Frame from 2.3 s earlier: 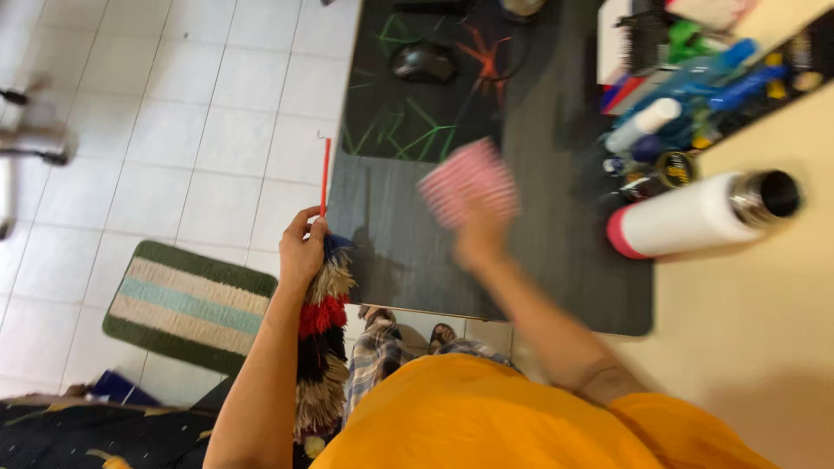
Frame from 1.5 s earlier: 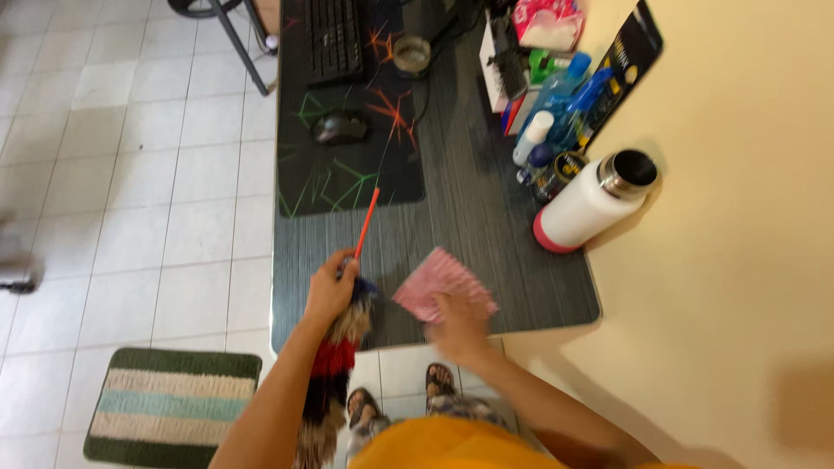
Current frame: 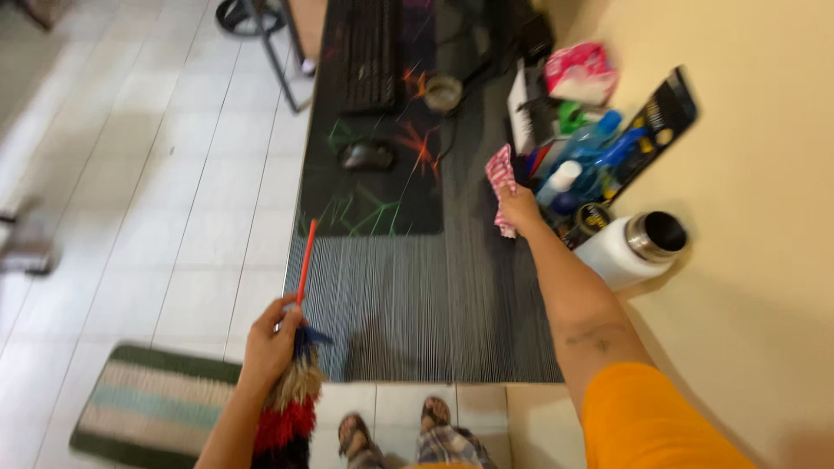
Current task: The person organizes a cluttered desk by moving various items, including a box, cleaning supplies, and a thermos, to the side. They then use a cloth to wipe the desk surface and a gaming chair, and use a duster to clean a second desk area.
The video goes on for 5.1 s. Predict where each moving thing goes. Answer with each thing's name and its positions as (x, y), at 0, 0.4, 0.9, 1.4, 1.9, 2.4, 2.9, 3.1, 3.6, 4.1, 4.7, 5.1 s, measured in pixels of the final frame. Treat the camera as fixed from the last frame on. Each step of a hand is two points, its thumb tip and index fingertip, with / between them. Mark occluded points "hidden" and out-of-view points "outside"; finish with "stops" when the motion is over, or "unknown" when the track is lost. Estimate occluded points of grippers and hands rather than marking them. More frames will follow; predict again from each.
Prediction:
pink and white striped cloth: (502, 189) (334, 370) (315, 295) (400, 302) (389, 354) (586, 364) (415, 373) (433, 324) (184, 338) (102, 185) (95, 49) outside
multicolored duster with red handle: (293, 384) (248, 368) (202, 391) (221, 373) (296, 367) (385, 311) (366, 299) (250, 329) outside outside outside outside
left hand: (296, 311)/(298, 297) (248, 298)/(253, 290) (212, 310)/(223, 299) (257, 287)/(270, 280) (343, 290)/(349, 282) (451, 312)/(458, 304) (446, 289)/(451, 276) (358, 298)/(366, 286) (103, 299)/(118, 286) (85, 141)/(110, 147) outside/(19, 3) outside
right hand: (499, 184)/(504, 181) (358, 333)/(358, 337) (312, 326)/(304, 314) (393, 301)/(423, 269) (392, 382)/(373, 360) (562, 391)/(580, 365) (421, 364)/(409, 356) (431, 284)/(411, 299) (157, 312)/(172, 324) (88, 167)/(96, 168) (114, 25)/(99, 38) outside

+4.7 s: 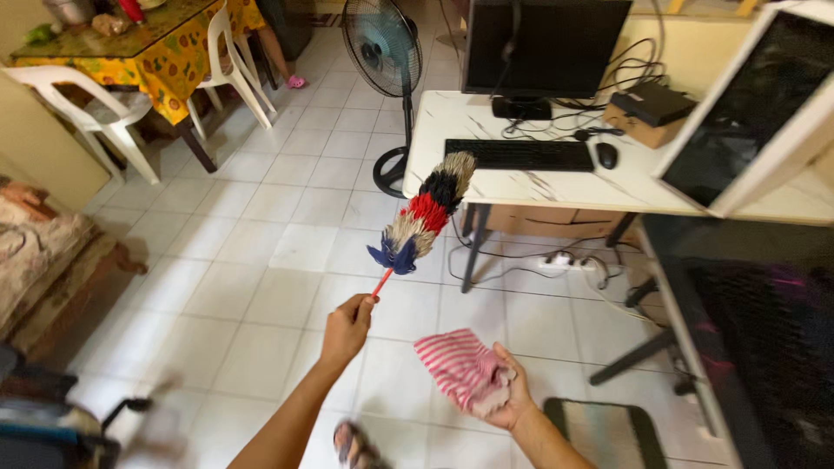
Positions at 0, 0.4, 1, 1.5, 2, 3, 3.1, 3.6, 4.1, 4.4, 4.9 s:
pink and white striped cloth: (463, 370) (386, 248) (417, 110) (439, 154) (436, 131) (408, 137) (409, 134) (365, 165) (304, 243) (267, 278) (318, 347)
multicolored duster with red handle: (416, 227) (338, 148) (346, 97) (436, 93) (466, 98) (471, 119) (474, 120) (471, 120) (454, 102) (454, 102) hidden
left hand: (370, 298)/(377, 303) (288, 188)/(295, 194) (294, 103)/(300, 105) (390, 84)/(394, 87) (428, 99)/(433, 102) (431, 128)/(448, 116) (430, 128)/(448, 118) (428, 130)/(444, 118) (373, 136)/(380, 132) (329, 213)/(331, 213) (370, 329)/(378, 336)
right hand: (497, 344)/(463, 351) (409, 240)/(395, 241) (409, 117)/(419, 106) (430, 167)/(435, 156) (425, 137)/(433, 135) (396, 137)/(409, 136) (396, 135)/(410, 131) (351, 167)/(361, 164) (291, 250)/(300, 248) (250, 281)/(270, 281) (296, 355)/(323, 357)

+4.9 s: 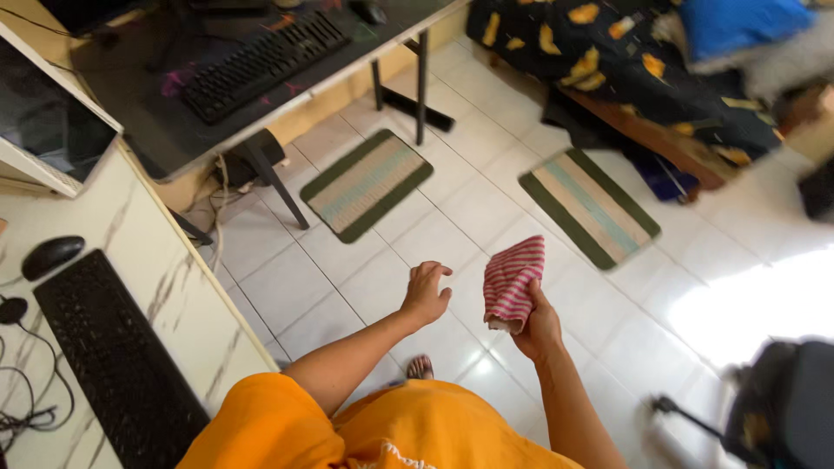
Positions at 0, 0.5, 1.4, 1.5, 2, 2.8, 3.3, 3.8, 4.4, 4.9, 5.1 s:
pink and white striped cloth: (512, 283) (450, 125) (399, 65) (400, 67) (462, 117) (623, 309) outside hidden hidden hidden hidden
black and white gaming chair: (782, 410) (782, 410) (782, 410) (782, 410) (782, 410) (782, 410) (782, 410) (782, 410) outside hidden hidden
left hand: (447, 291)/(449, 272) (366, 162)/(362, 146) (330, 139)/(318, 111) (329, 140)/(317, 111) (338, 146)/(322, 121) (459, 275)/(463, 265) (638, 466)/(652, 449) outside unknown
right hand: (537, 280)/(511, 274) (457, 117)/(448, 127) (401, 81)/(397, 75) (400, 82)/(397, 76) (476, 109)/(470, 121) (650, 327)/(628, 310) outside unknown

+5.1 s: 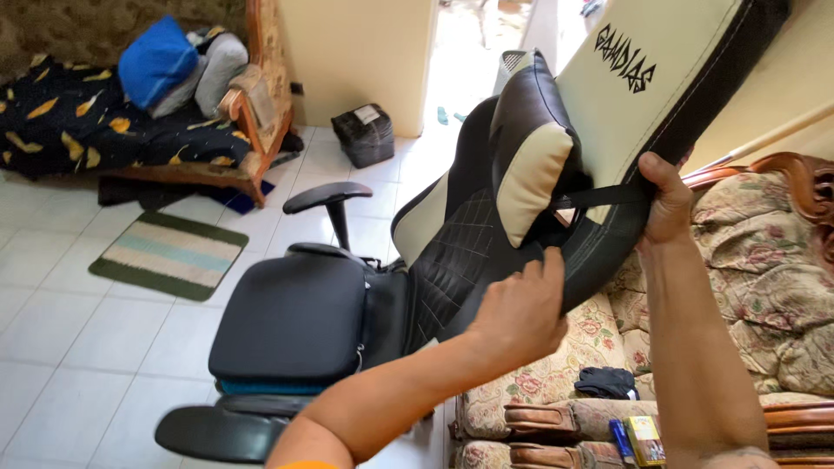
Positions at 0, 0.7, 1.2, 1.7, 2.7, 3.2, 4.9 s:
pink and white striped cloth: (546, 255) (397, 101) (88, 117) (3, 67) outside outside outside
black and white gaming chair: (450, 267) (286, 209) (129, 246) (31, 196) outside outside outside
left hand: (556, 316)/(543, 249) (290, 257)/(228, 238) (39, 257)/outside outside outside outside outside
right hand: (645, 157)/(614, 140) (310, 145)/(366, 92) (119, 156)/(110, 112) outside outside outside outside

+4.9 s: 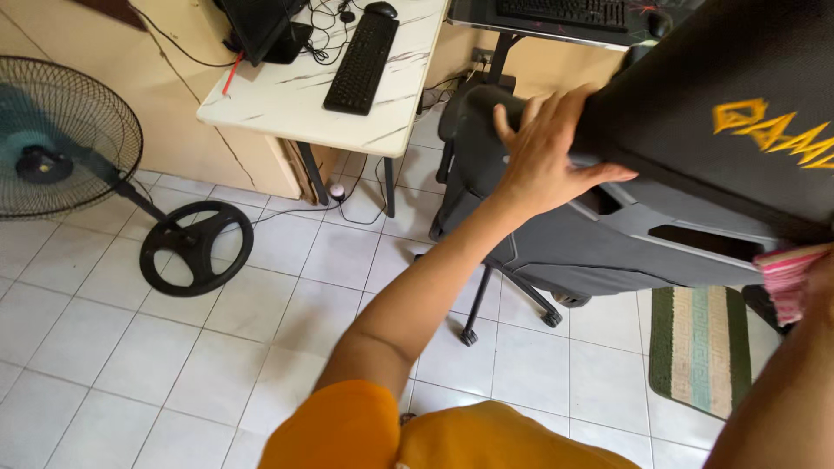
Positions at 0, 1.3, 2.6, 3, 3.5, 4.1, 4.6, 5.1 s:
pink and white striped cloth: (792, 280) outside outside (829, 277) (765, 257) outside outside outside
black and white gaming chair: (639, 208) (646, 224) (702, 226) (667, 236) (635, 214) (756, 185) (788, 159) (777, 178)
left hand: (634, 181)/(594, 87) (629, 144)/(576, 53) (636, 166)/(609, 81) (593, 171)/(577, 90) (533, 117)/(532, 41) (721, 111)/(700, 29) (773, 108)/(743, 28) (743, 134)/(705, 51)
right hand: (811, 215)/(826, 200) outside outside (806, 241)/outside (728, 231)/(823, 232) outside outside outside

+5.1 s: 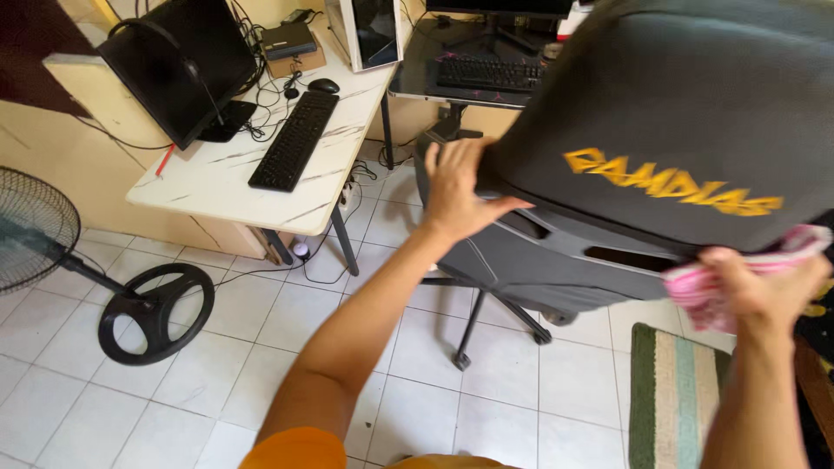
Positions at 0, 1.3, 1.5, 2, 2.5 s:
pink and white striped cloth: (730, 281) (823, 248) (811, 230) (814, 206) outside
black and white gaming chair: (586, 241) (683, 229) (671, 218) (677, 202) (691, 232)
left hand: (532, 206)/(491, 140) (619, 178)/(560, 128) (630, 166)/(578, 117) (660, 168)/(611, 120) (660, 185)/(609, 136)
right hand: (710, 244)/(750, 228) (805, 218)/outside (802, 196)/(828, 199) (817, 176)/outside outside

